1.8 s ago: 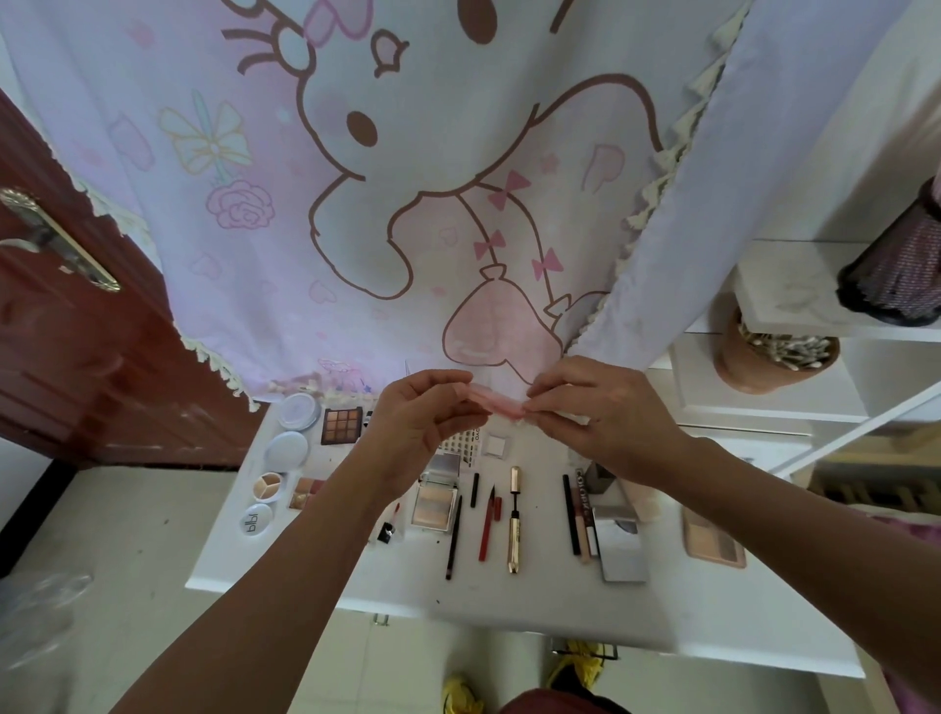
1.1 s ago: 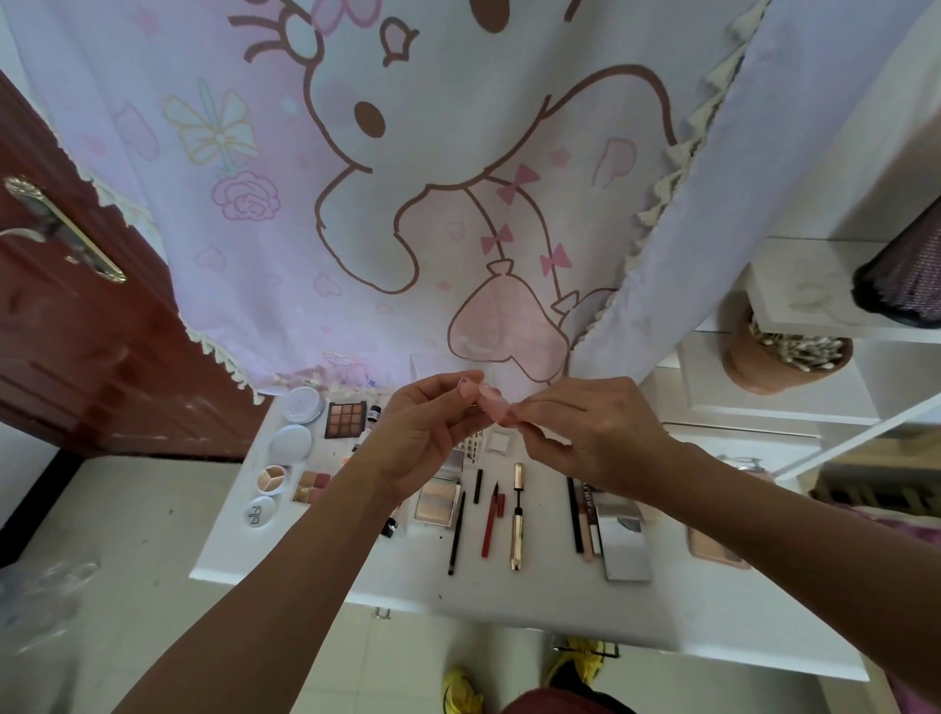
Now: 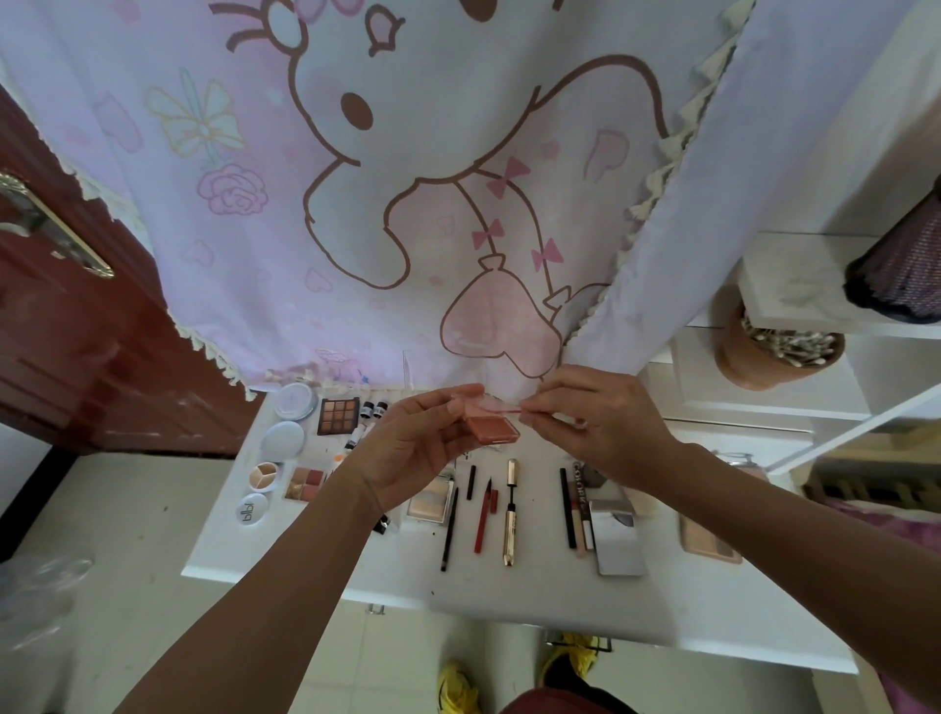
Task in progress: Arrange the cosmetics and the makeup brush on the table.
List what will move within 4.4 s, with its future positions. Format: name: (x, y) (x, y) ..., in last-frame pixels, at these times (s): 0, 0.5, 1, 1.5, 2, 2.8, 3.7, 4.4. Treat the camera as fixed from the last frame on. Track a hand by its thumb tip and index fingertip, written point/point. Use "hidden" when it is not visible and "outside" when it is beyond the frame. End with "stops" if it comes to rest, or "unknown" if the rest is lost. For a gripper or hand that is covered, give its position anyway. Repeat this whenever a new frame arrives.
pink blush compact: (491, 421) (519, 418) (528, 425) (540, 430) (532, 441) stops
foundation bottle with black cap: (597, 470) (597, 470) (597, 470) (597, 470) (597, 470) (598, 461) (614, 475) (616, 476)
left hand: (472, 402)/(487, 392) (500, 435)/(496, 396) (510, 451)/(510, 399) (512, 462)/(504, 435) (512, 493)/(504, 483) (510, 478)/(508, 469) (556, 480)/(555, 466) (581, 453)/(584, 425)
right hand: (524, 412)/(522, 398) (544, 399)/(546, 397) (558, 381)/(553, 381) (562, 382)/(555, 381) (549, 409)/(541, 410) (582, 447)/(579, 415) (610, 474)/(610, 455) (612, 481)/(611, 447)

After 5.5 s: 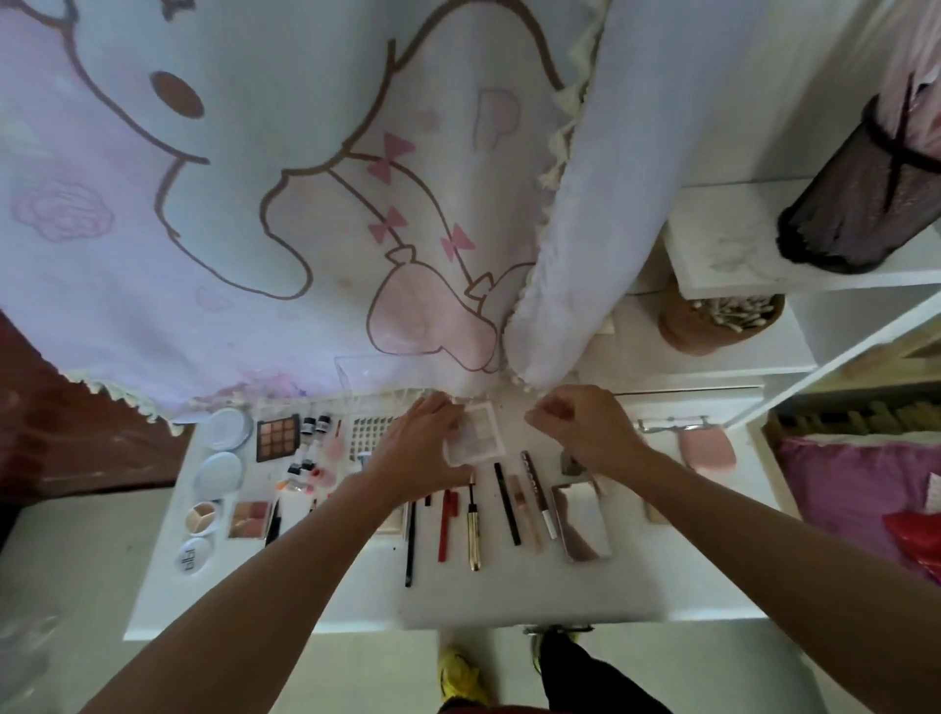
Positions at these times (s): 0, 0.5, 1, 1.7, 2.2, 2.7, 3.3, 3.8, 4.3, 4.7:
white eyeshadow palette: (473, 434) (433, 462) (399, 515) (382, 497) (380, 474) (387, 476) (372, 473) (393, 465) (415, 476) (419, 481)
left hand: (477, 469)/(467, 410) (415, 499)/(409, 432) (365, 519)/(362, 509) (339, 525)/(363, 463) (349, 497)/(366, 431) (359, 498)/(368, 427) (330, 454)/(371, 436) (356, 479)/(358, 435) (378, 479)/(378, 468) (385, 505)/(404, 443)
right hand: (527, 415)/(536, 419) (458, 461)/(459, 456) (427, 505)/(425, 488) (414, 488)/(406, 487) (387, 528)/(401, 448) (410, 526)/(407, 453) (412, 517)/(399, 470) (421, 468)/(420, 443) (443, 460)/(436, 451) (441, 476)/(433, 480)

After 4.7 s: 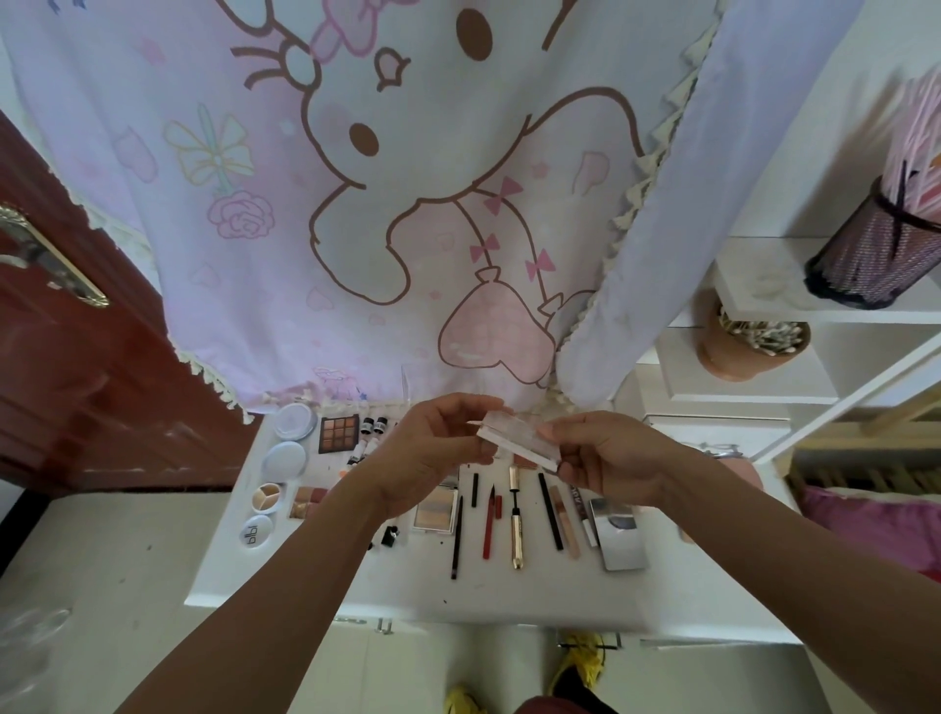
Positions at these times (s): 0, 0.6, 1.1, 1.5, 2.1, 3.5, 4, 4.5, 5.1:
white eyeshadow palette: (519, 440) (499, 441) (504, 451) (514, 457) (563, 429) (560, 438) stops
clear palette lid: hidden hidden (517, 422) (549, 389) (555, 393) (557, 404) (562, 396) hidden hidden
black makeup pencil: (550, 511) (550, 511) (550, 511) (550, 511) (550, 511) (550, 511) (550, 511) (550, 500) (536, 488)
left hand: (492, 456)/(503, 413) (489, 448)/(489, 416) (481, 472)/(490, 416) (487, 480)/(487, 449) (552, 458)/(562, 444) (551, 458)/(539, 447) (518, 471)/(517, 463) (481, 518)/(485, 509) (464, 499)/(466, 484)
right hand: (540, 434)/(526, 444) (515, 469)/(504, 438) (539, 426)/(523, 428) (569, 404)/(556, 404) (562, 386)/(562, 394) (574, 399)/(572, 407) (576, 391)/(574, 390) (549, 514)/(558, 500) (547, 507)/(556, 512)

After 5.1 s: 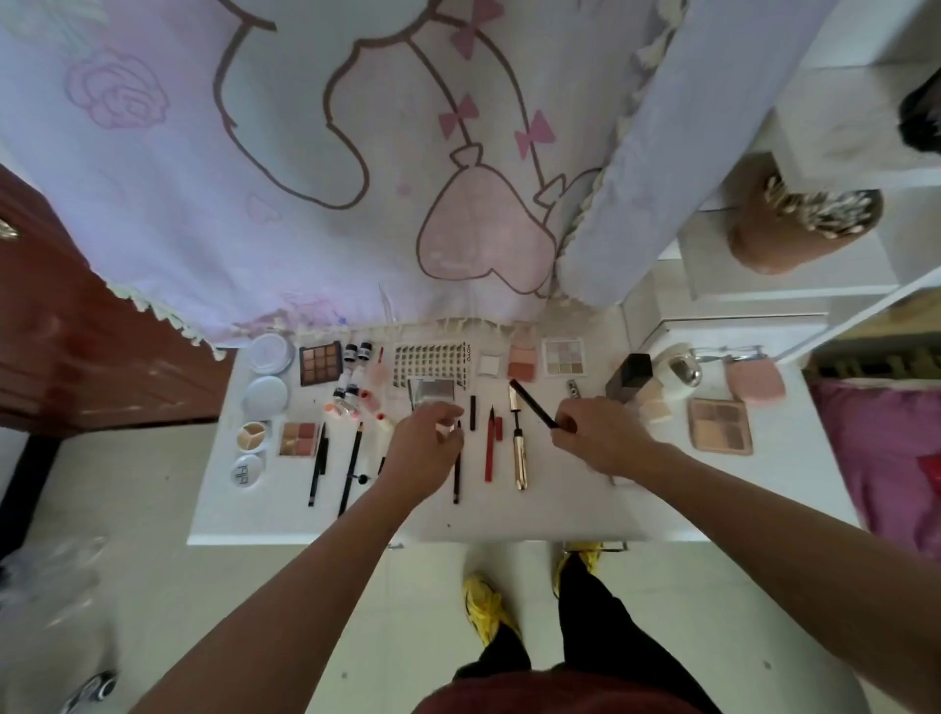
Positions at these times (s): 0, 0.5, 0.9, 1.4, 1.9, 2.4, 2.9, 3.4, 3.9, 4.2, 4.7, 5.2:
black makeup pencil: (538, 409) (521, 391) (505, 387) (501, 386) (502, 380) (506, 380) (508, 396) (525, 377) (521, 376) (516, 379) (511, 381) (501, 392)
left hand: (458, 428)/(460, 412) (473, 393)/(486, 389) (463, 375)/(459, 399) (446, 365)/(433, 400) (459, 366)/(441, 400) (452, 363)/(434, 410) (458, 355)/(474, 378) (489, 375)/(501, 403) (483, 371)/(488, 417) (479, 373)/(483, 418) (479, 368)/(484, 416) (492, 385)/(493, 408)
right hand: (550, 429)/(561, 433) (555, 392)/(557, 416) (544, 381)/(548, 416) (543, 375)/(542, 417) (542, 367)/(539, 402) (546, 358)/(547, 395) (546, 346)/(547, 396) (548, 337)/(583, 386) (548, 345)/(570, 391) (548, 354)/(564, 400) (540, 361)/(554, 399) (524, 390)/(531, 410)

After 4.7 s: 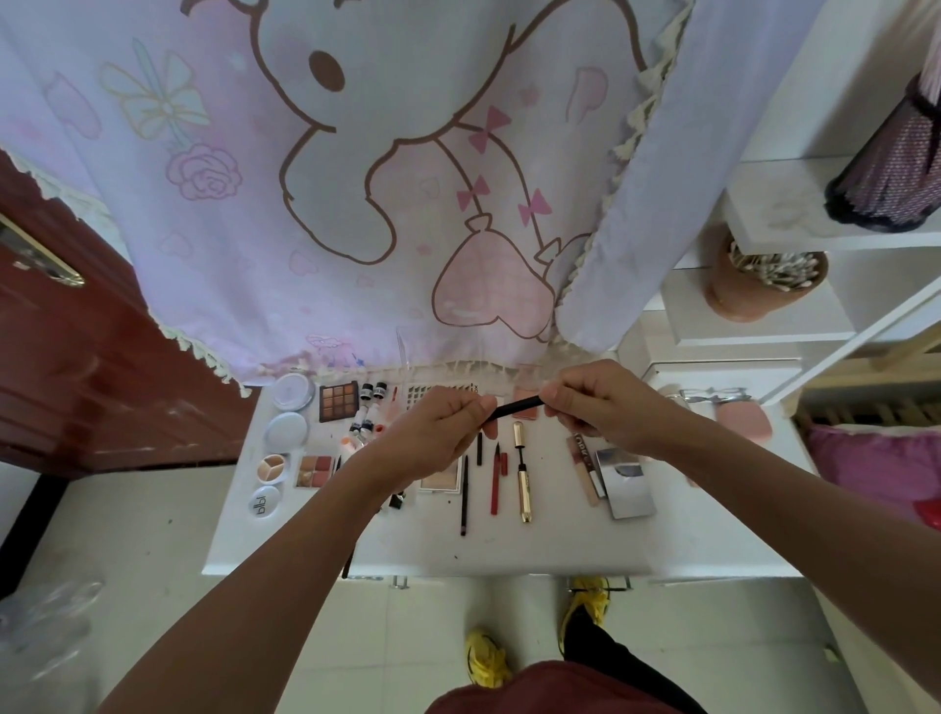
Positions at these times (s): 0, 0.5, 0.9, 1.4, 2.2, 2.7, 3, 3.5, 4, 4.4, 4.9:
black makeup pencil: (518, 406) (508, 418) (457, 394) (502, 421) (539, 462) (548, 467) (548, 469) (534, 460) (537, 459) (538, 462) (541, 479)
black pencil cap: hidden hidden (581, 381) (569, 394) (568, 441) (556, 448) (554, 450) (554, 450) (557, 444) (549, 446) (549, 446)
left hand: (490, 396)/(494, 438) (500, 411)/(502, 432) (434, 392)/(448, 421) (484, 442)/(496, 445) (539, 473)/(535, 470) (545, 482)/(538, 475) (541, 489)/(541, 493) (538, 479)/(537, 482) (540, 485)/(543, 486) (538, 490)/(541, 490) (518, 500)/(516, 494)
right hand: (541, 390)/(554, 422) (528, 417)/(534, 434) (581, 391)/(572, 381) (573, 405)/(565, 401) (565, 446)/(571, 445) (556, 453)/(562, 452) (550, 454)/(560, 449) (548, 454)/(561, 449) (556, 448)/(565, 449) (565, 439)/(563, 443) (581, 458)/(587, 457)

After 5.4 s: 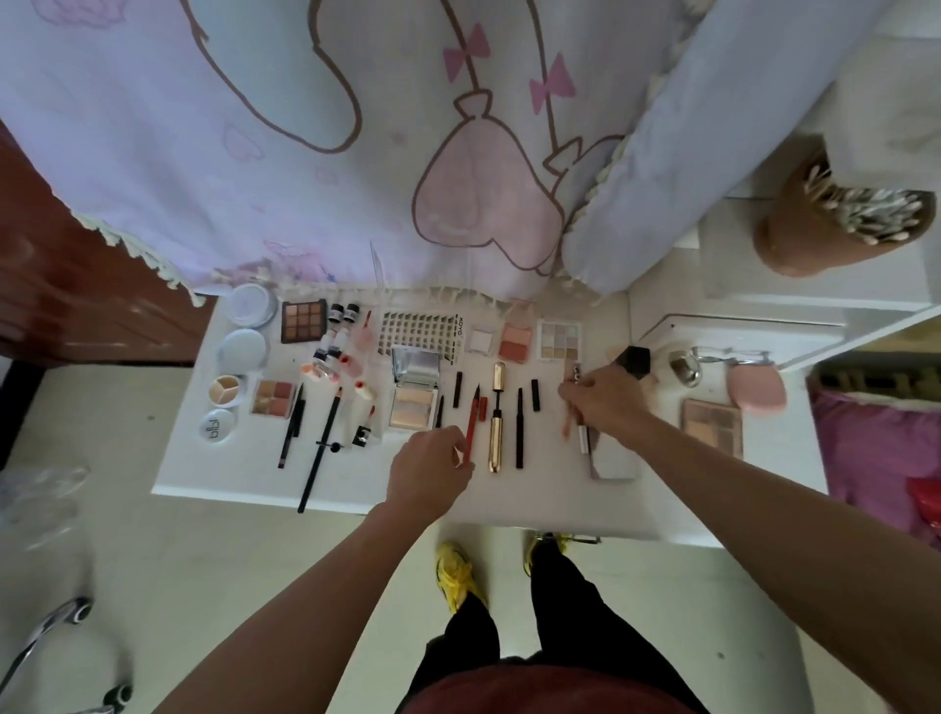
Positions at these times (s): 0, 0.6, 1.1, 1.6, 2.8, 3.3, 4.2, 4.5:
peach lip gloss tube: (569, 409) (505, 369) (496, 374) (501, 378) (485, 373) (483, 378) (530, 442) (546, 440)
lip gloss applicator wand: hidden hidden hidden hidden (554, 355) (552, 347) (557, 392) (557, 390)
left hand: (469, 456)/(466, 446) (485, 384)/(488, 369) (502, 370)/(496, 399) (495, 372)/(496, 405) (485, 373)/(482, 398) (482, 378)/(483, 407) (524, 455)/(525, 446) (545, 452)/(539, 441)
right hand: (563, 390)/(574, 409) (537, 352)/(529, 359) (544, 345)/(528, 360) (542, 374)/(539, 360) (558, 340)/(549, 351) (569, 346)/(560, 339) (561, 376)/(569, 361) (554, 377)/(558, 374)

